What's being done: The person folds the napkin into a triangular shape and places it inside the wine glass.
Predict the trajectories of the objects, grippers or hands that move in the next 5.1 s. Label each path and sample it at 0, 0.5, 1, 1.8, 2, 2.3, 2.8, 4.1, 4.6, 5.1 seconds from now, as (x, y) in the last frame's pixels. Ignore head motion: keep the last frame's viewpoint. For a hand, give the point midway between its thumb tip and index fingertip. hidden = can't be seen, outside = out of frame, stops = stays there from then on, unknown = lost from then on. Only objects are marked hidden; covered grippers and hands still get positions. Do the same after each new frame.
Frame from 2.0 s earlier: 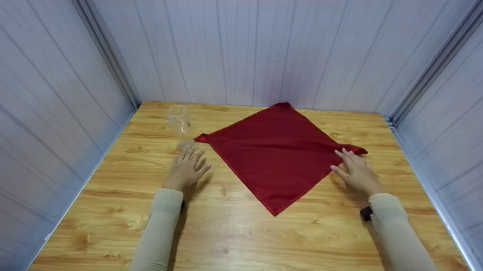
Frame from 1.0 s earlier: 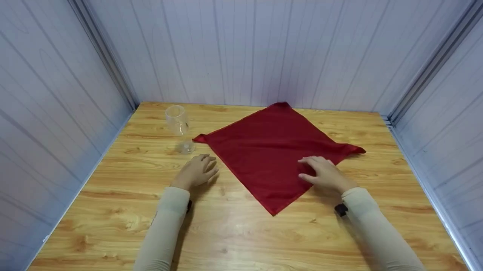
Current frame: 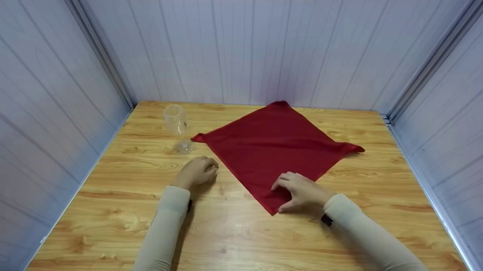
left hand: (215, 167) (216, 166) (218, 159) (203, 141) (201, 141) (199, 141) (200, 139) (207, 149) (209, 153) (209, 154)
right hand: (273, 200) (270, 205) (270, 202) (272, 192) (273, 191) (274, 190) (276, 188) (277, 163) (276, 143) (277, 135)

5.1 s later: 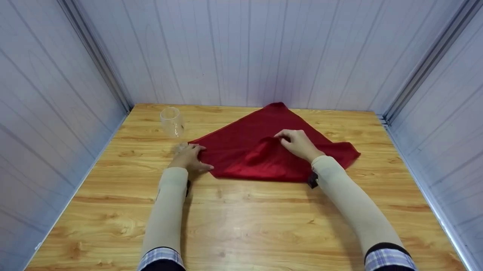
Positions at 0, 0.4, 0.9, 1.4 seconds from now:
right hand: (274, 137) (275, 134) (282, 141) (282, 144)

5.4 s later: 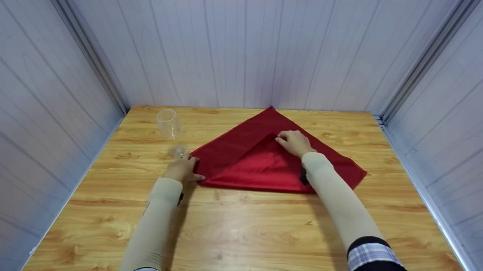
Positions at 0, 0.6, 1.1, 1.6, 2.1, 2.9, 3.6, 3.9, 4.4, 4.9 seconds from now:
left hand: (199, 167) (199, 167) (199, 166) (200, 168) (199, 172) (199, 175) (198, 176) (195, 175) (190, 173) (189, 174)
right hand: (274, 139) (279, 146) (289, 154) (290, 156) (291, 159) unknown

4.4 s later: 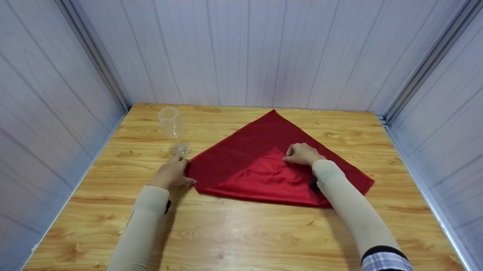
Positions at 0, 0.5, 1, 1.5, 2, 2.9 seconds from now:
red cloth napkin: (274, 166) (274, 164) (274, 160) stops
right hand: (284, 158) (283, 149) (282, 132) (284, 122) (286, 128) (297, 144)

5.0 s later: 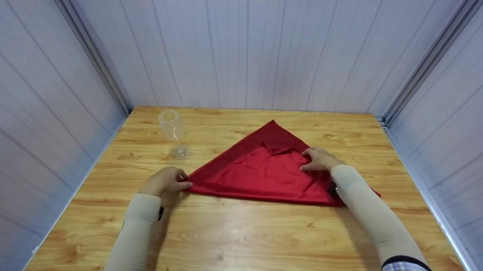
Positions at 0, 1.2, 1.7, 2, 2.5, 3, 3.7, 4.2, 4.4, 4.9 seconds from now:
left hand: (186, 181) (186, 170) (187, 168) (189, 171) (189, 172) (185, 176) (180, 186) (181, 185) (183, 184) (183, 180)
right hand: (298, 160) (282, 143) (282, 136) (288, 139) (295, 144) (296, 146) (298, 151) (297, 148) (294, 144) (292, 145)

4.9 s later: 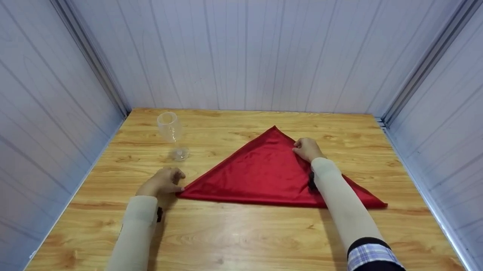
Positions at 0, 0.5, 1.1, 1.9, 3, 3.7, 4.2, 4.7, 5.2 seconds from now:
left hand: (182, 183) (182, 180) (182, 178) (185, 179) (184, 181) (184, 180) (185, 180) (196, 177) (207, 171)
right hand: (292, 146) (292, 143) (293, 132) (297, 144) (299, 145) (306, 155) (316, 159) stops

